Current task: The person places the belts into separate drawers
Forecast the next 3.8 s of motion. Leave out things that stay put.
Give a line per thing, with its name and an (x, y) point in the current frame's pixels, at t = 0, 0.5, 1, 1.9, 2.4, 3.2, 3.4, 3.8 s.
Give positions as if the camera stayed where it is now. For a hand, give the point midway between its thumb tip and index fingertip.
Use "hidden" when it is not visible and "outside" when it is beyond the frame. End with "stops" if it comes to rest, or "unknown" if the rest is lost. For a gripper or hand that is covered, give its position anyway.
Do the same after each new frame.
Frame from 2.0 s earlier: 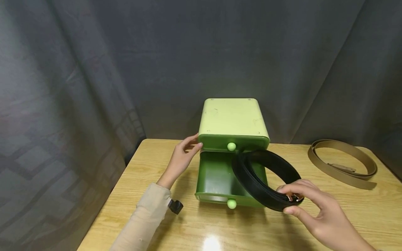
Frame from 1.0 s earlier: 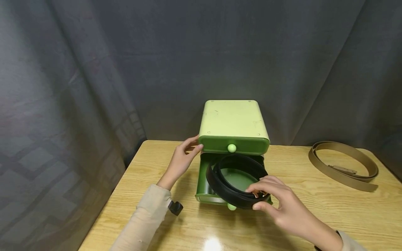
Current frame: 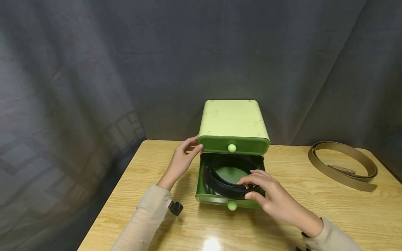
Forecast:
right hand: (244, 193) (242, 189) (242, 188) (244, 194) (244, 194) (250, 179) (251, 182) (255, 191)

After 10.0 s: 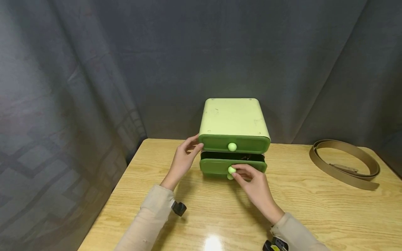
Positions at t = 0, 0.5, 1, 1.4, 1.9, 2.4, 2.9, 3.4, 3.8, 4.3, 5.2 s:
left hand: (203, 140) (203, 140) (203, 140) (203, 140) (203, 140) (202, 147) (205, 150) stops
right hand: (234, 172) (234, 168) (234, 166) (233, 164) (233, 164) (234, 164) (235, 165) (237, 167) (237, 173) (237, 177) (232, 176)

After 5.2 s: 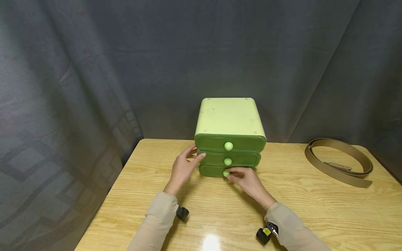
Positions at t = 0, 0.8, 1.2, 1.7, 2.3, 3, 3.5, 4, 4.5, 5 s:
green drawer with round knob: (227, 172) (227, 171) (227, 171) (227, 171) (227, 172) (227, 171) (227, 175) (228, 177) (228, 180) (229, 181)
right hand: (229, 176) (228, 176) (228, 176) (228, 175) (226, 174) (227, 176) (227, 181) (228, 186) (229, 192) (230, 198)

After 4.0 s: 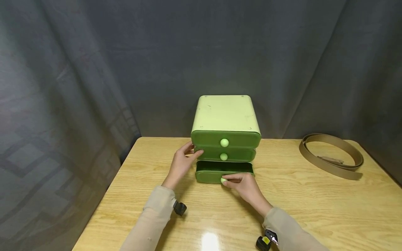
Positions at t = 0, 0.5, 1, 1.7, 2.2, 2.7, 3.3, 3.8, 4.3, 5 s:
green drawer with round knob: (224, 173) (225, 176) (225, 177) (226, 180) (226, 182) stops
right hand: (225, 182) (226, 188) (226, 193) (227, 200) (227, 204) (226, 208) (226, 211) (230, 213) (250, 208) (287, 192)

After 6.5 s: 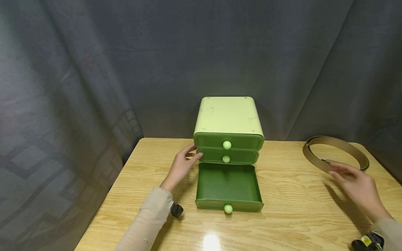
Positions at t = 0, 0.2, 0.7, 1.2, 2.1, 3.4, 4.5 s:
tan coiled belt: (336, 158) (336, 158) (336, 158) (336, 159) (333, 160) (309, 169) (292, 174)
right hand: (336, 169) (337, 166) (337, 160) (334, 167) (332, 167) (324, 173) (308, 182)

